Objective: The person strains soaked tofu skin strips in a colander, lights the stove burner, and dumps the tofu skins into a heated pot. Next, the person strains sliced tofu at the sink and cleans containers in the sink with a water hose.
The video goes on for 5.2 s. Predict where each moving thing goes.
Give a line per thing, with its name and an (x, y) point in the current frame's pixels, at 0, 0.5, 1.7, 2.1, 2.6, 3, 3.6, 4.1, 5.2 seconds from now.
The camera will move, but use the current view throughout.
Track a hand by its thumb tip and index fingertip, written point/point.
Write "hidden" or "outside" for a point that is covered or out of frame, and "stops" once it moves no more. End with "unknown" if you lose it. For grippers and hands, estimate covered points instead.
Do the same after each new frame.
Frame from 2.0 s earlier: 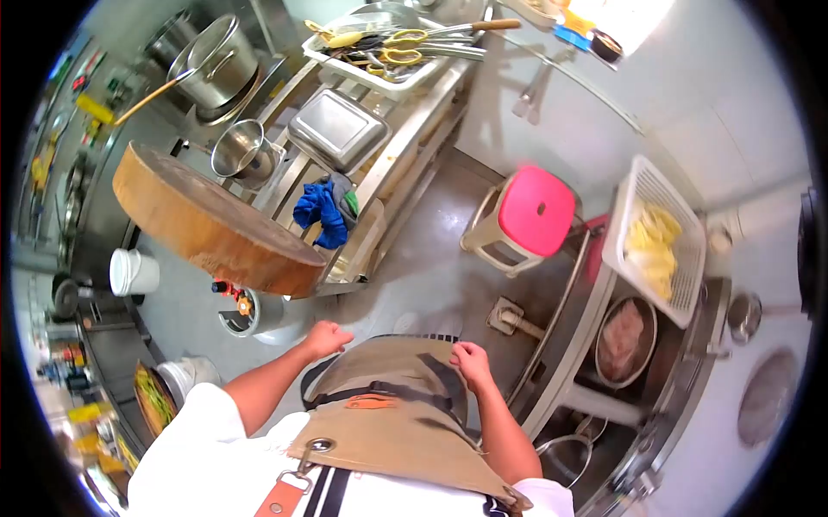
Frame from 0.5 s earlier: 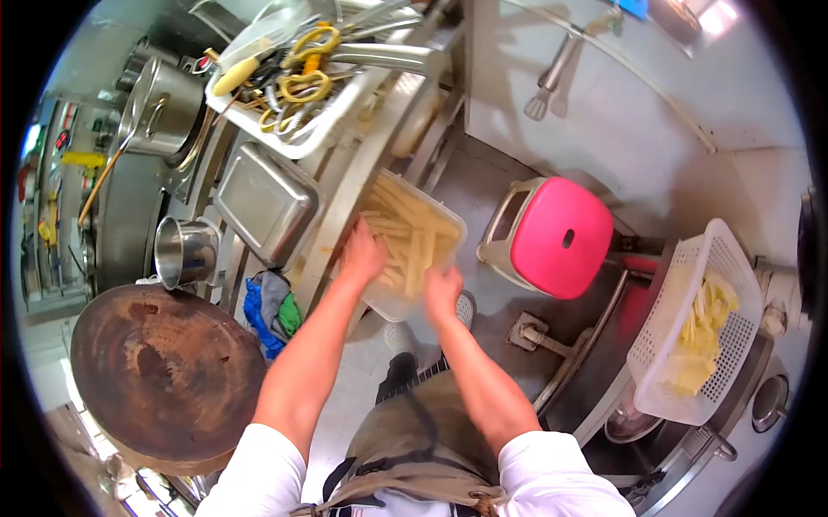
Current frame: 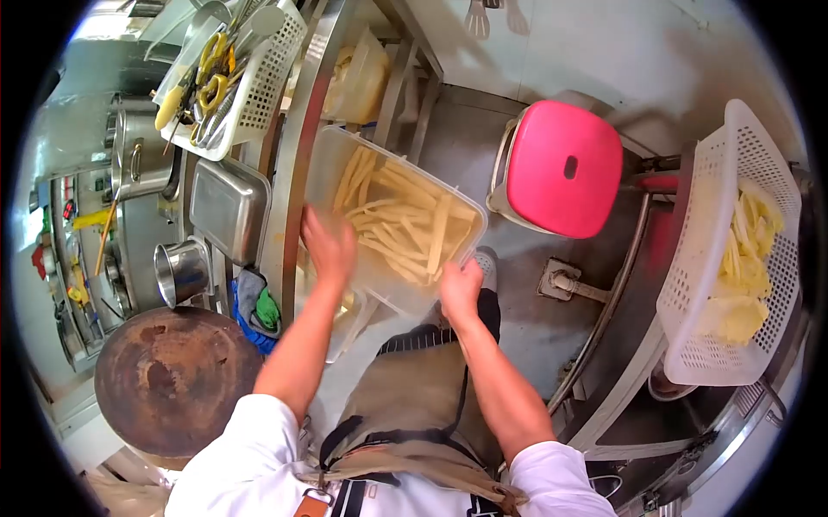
clear rectangular plastic tub: (392, 220) (373, 200) (455, 283) outside outside outside outside outside outside
soaked tofu skin strips: (401, 217) (391, 192) (441, 249) (475, 437) (529, 488) (512, 501) (521, 497) (521, 503) outside
shallow translucent plastic container: (334, 314) (323, 297) hidden hidden hidden hidden hidden hidden hidden
left hand: (347, 231)/(313, 210) (346, 296)/(339, 301) (355, 209)/(344, 213) (377, 428)/(379, 421) outside outside outside outside outside
right hand: (449, 264)/(448, 254) (436, 225)/(435, 222) (520, 326)/(520, 325) outside outside outside outside outside outside

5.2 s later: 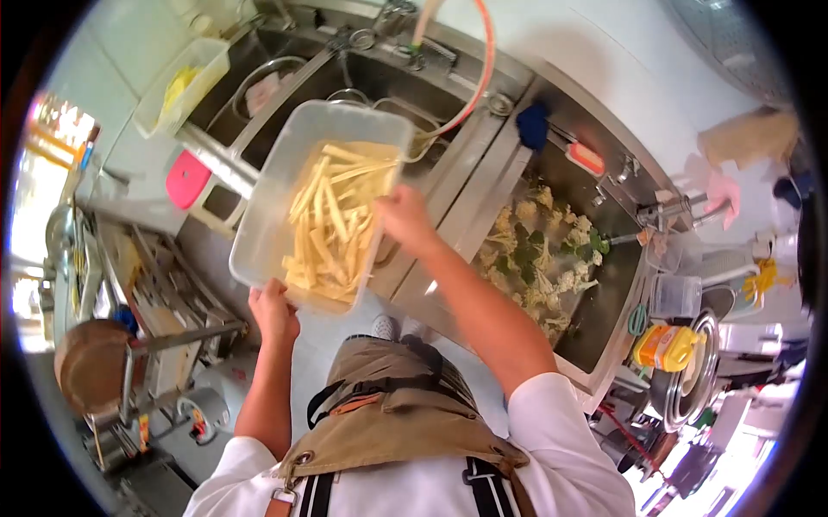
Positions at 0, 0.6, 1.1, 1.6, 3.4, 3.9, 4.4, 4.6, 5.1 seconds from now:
clear rectangular plastic tub: (321, 204) (360, 233) (359, 235) (365, 229) (365, 229) (365, 229) (365, 229) (364, 224) (318, 194)
soaked tofu skin strips: (335, 220) (368, 246) (349, 236) (365, 241) (365, 241) (365, 241) (365, 241) (367, 238) (323, 211)
round cream plastic colander: hidden hidden (725, 390) (695, 360) (751, 367) (712, 306) (501, 137) (445, 73) (434, 80)
bunch of enoki mushrooms: hidden hidden (724, 389) (694, 357) (691, 380) hidden hidden hidden hidden
left hand: (281, 285)/(278, 277) (293, 298)/(292, 284) (298, 317)/(294, 312) (427, 350)/(394, 349) (727, 353)/(725, 347) unknown
right hand: (378, 204)/(387, 206) (413, 260)/(423, 262) (638, 306)/(635, 303) (687, 387)/(684, 391) (685, 398)/(686, 395) unknown

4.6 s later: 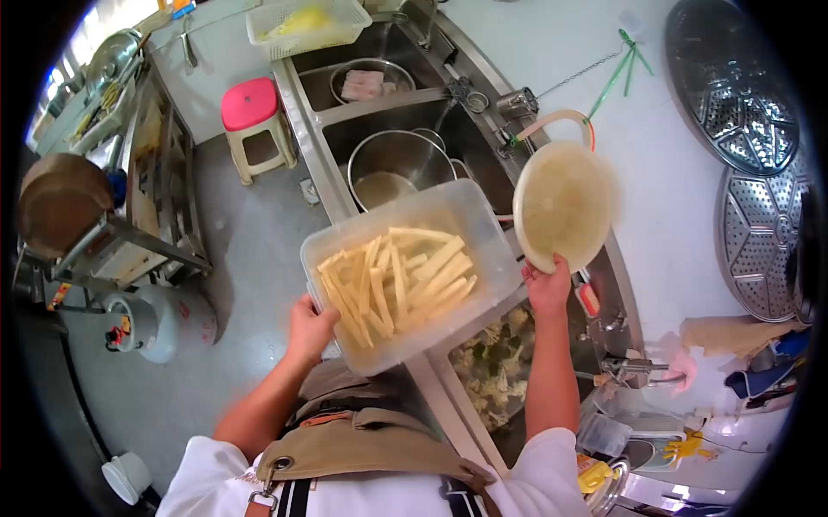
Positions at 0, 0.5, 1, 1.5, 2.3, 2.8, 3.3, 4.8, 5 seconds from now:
clear rectangular plastic tub: (410, 274) (390, 226) (388, 182) (420, 139) (460, 81) (487, 59) (495, 47) (418, 64) (401, 64)
soaked tofu skin strips: (397, 283) (376, 239) (374, 204) (414, 165) (434, 133) (416, 156) (410, 162) hidden (434, 176)
round cream plastic colander: (565, 207) (534, 191) (485, 197) (470, 173) (464, 153) (459, 150) (448, 148) hidden (433, 158)
left hand: (335, 312)/(332, 300) (293, 224)/(299, 214) (279, 174)/(284, 164) (355, 86)/(364, 88) (456, 37)/(452, 32) (458, 46)/(471, 40) (451, 51)/(468, 44) (363, 110)/(359, 97) (372, 100)/(371, 88)
right hand: (557, 257)/(546, 250) (532, 245)/(533, 241) (481, 249)/(495, 239) (452, 217)/(460, 213) (451, 183)/(445, 180) (450, 184)/(444, 183) (442, 188)/(437, 187) (459, 171)/(447, 162) (443, 187)/(439, 183)

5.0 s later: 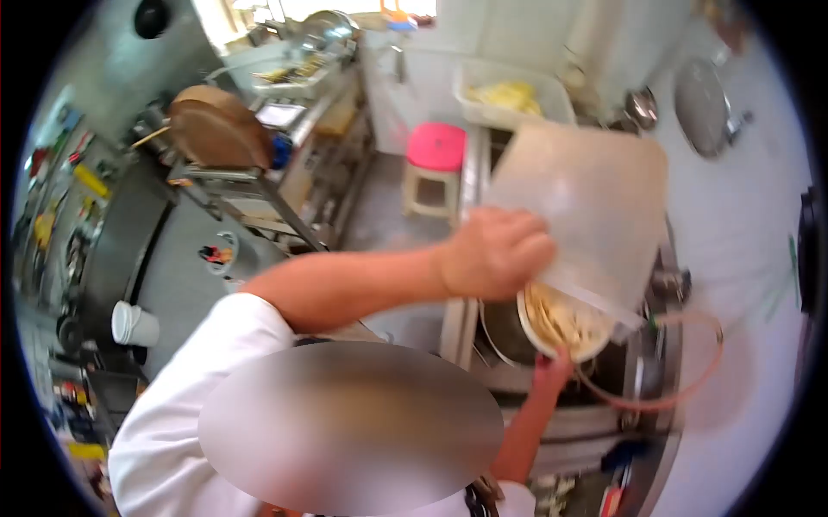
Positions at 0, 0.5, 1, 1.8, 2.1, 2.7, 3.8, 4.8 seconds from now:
clear rectangular plastic tub: (580, 217) (405, 145) (344, 135) (338, 130) (332, 137) hidden hidden hidden
soaked tofu skin strips: (564, 319) (559, 316) (527, 229) (512, 227) (507, 226) (531, 280) (546, 271) (546, 282)
round cream plastic colander: (565, 319) (558, 313) (522, 228) (498, 208) (503, 226) (529, 277) (546, 271) (546, 282)
red-striped water hose: (712, 366) (712, 366) (712, 366) (712, 366) (712, 366) (712, 366) (712, 366) (711, 403)
left hand: (526, 263)/(528, 255) (349, 200)/(356, 201) (352, 161)/(352, 166) (341, 139)/(351, 139) (325, 144)/(337, 146) (330, 134)/(341, 141) (515, 256)/(524, 254) (517, 259)/(522, 257)
right hand: (562, 343)/(561, 336) (555, 357)/(552, 351) (501, 256)/(514, 261) (481, 202)/(487, 214) (484, 221)/(488, 233) (501, 302)/(508, 306) (647, 299)/(640, 299) (616, 396)/(608, 394)

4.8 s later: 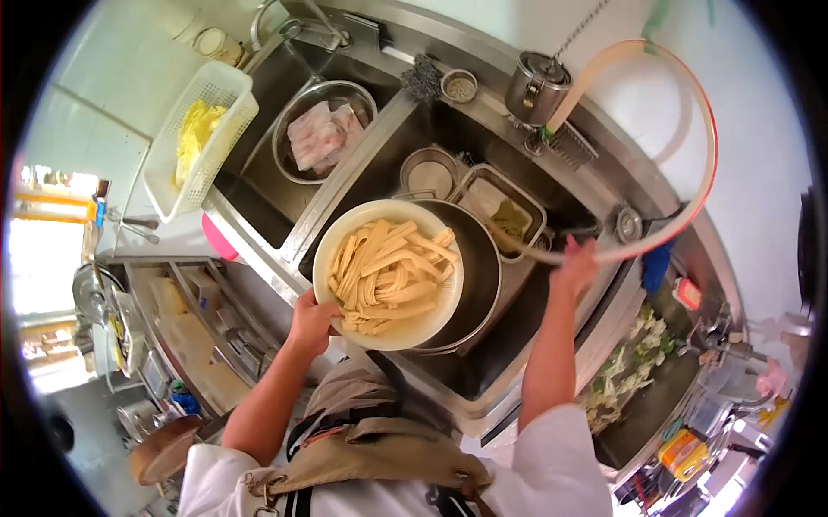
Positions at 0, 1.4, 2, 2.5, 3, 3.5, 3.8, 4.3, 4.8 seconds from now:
soaked tofu skin strips: (388, 274) (297, 327) (312, 312) (339, 335) (385, 314) (387, 408) outside (349, 503) (230, 384)
round cream plastic colander: (388, 274) (295, 331) (310, 314) (339, 335) (383, 312) (385, 408) outside (342, 500) (228, 382)
red-striped water hose: (710, 155) (577, 336) (714, 449) hidden (737, 244) (664, 304) stops
left hand: (338, 308)/(342, 290) (360, 295)/(367, 275) (353, 293)/(359, 273) (346, 305)/(353, 285) (325, 301)/(330, 279) (357, 356)/(357, 339) (278, 433)/(289, 393) (338, 454)/(343, 455) (357, 503)/(361, 502)
right hand: (593, 240)/(583, 242) (465, 340)/(426, 371) (570, 325)/(507, 368) (666, 346)/(605, 378) (635, 252)/(624, 266) (457, 359)/(447, 350) (482, 409)/(478, 380) (455, 411)/(455, 393) (296, 317)/(297, 298)

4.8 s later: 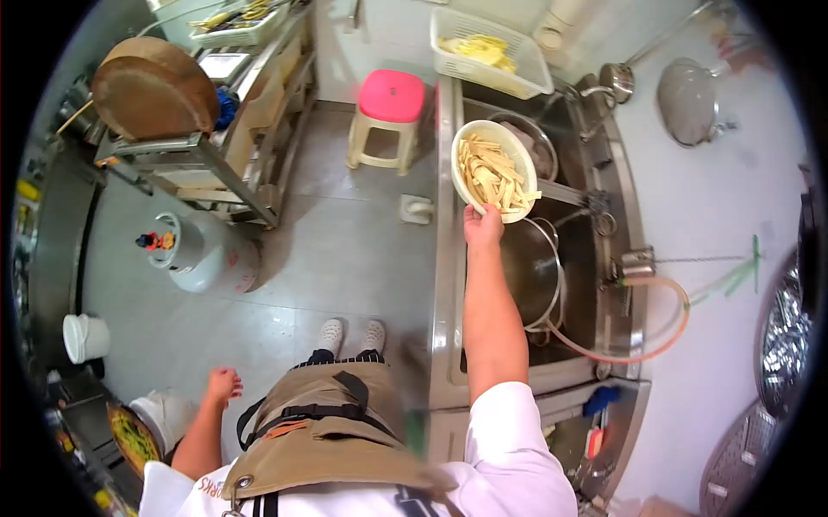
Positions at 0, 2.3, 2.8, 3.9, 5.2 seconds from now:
soaked tofu skin strips: (493, 174) (434, 150) hidden hidden hidden
round cream plastic colander: (494, 172) (435, 146) hidden hidden hidden

